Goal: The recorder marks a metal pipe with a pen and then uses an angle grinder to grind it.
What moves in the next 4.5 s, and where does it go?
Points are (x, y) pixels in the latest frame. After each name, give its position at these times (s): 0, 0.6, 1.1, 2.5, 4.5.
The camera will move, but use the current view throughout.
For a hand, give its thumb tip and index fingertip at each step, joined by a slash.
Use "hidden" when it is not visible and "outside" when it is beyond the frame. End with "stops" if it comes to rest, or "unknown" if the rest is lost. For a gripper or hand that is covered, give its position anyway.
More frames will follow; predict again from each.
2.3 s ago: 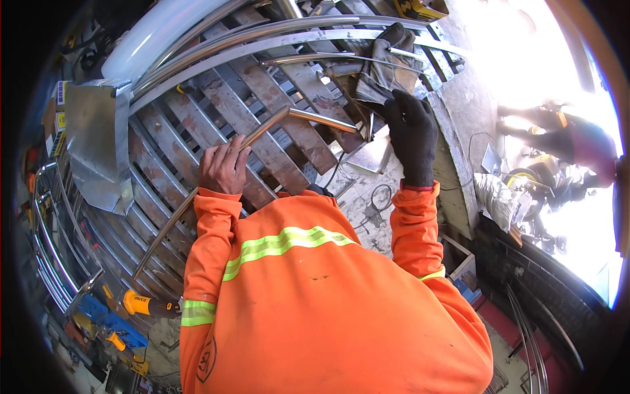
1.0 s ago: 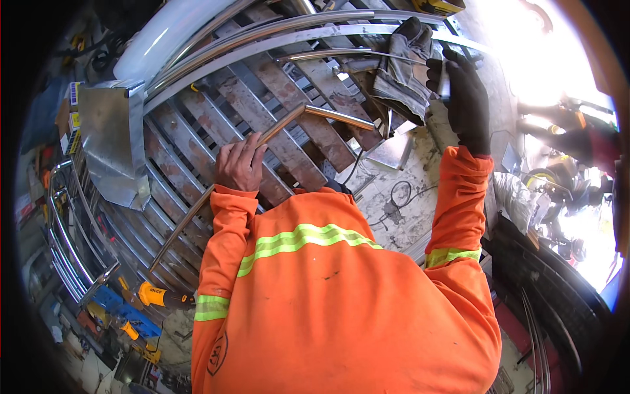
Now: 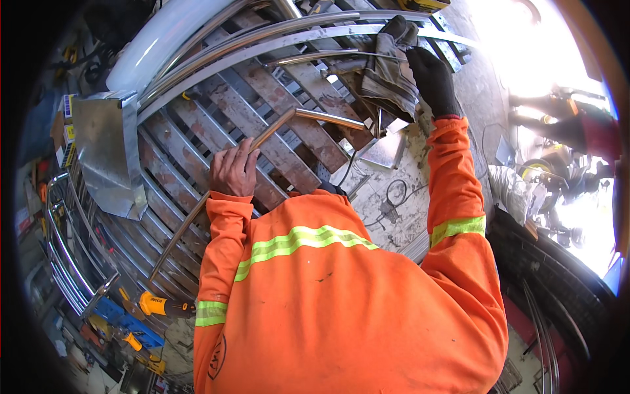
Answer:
right hand: (410, 53)/(411, 52) (415, 54)/(413, 40) (416, 70)/(423, 51) (311, 140)/(313, 122) (311, 143)/(311, 126)

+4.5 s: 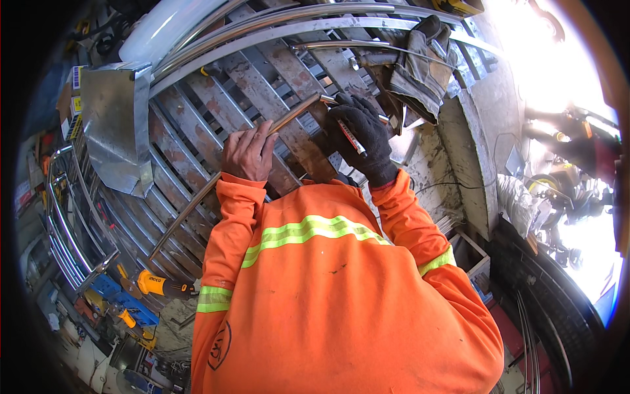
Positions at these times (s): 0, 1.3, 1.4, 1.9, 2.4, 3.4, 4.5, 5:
white marker pen with red label: (351, 138) (355, 151) (347, 154) (339, 160) (361, 179) (347, 160) stops
short shiny metal pipe: (346, 106) (333, 119) (325, 119) (324, 134) (320, 150) stops
long metal pipe: (219, 174) (207, 164) (209, 159) stops
left hand: (273, 137)/(269, 122) (284, 127)/(269, 100) (304, 139)/(294, 113) (311, 139)/(324, 135) (317, 135)/(324, 135) stops
right hand: (331, 132)/(334, 115) (334, 136)/(339, 117) (326, 140)/(332, 118) (328, 155)/(328, 129) (331, 156)/(338, 133) (325, 142)/(335, 132) stops

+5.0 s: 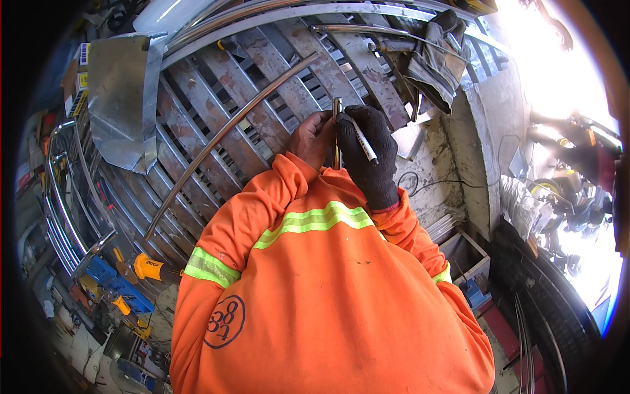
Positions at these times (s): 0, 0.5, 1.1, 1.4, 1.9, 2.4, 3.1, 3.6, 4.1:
white marker pen with red label: (363, 142) (362, 142) (359, 139) (398, 145) (442, 159) (440, 142) (457, 160) (474, 218) (515, 181)
short shiny metal pipe: (337, 133) (336, 133) (337, 133) (337, 133) (349, 103) (343, 102) (346, 101) (346, 101) hidden
left hand: (335, 119)/(338, 116) (334, 119)/(338, 117) (335, 120)/(337, 116) (336, 116)/(341, 116) (344, 106)/(353, 96) (339, 111)/(351, 86) (406, 64)/(406, 48) (432, 32)/(435, 26) (476, 116)/(485, 112)
right hand: (341, 124)/(349, 114) (339, 124)/(346, 115) (338, 125)/(343, 112) (372, 118)/(376, 109) (430, 131)/(428, 123) (426, 123)/(432, 107) (452, 150)/(465, 135) (472, 205)/(482, 194) (517, 170)/(509, 150)

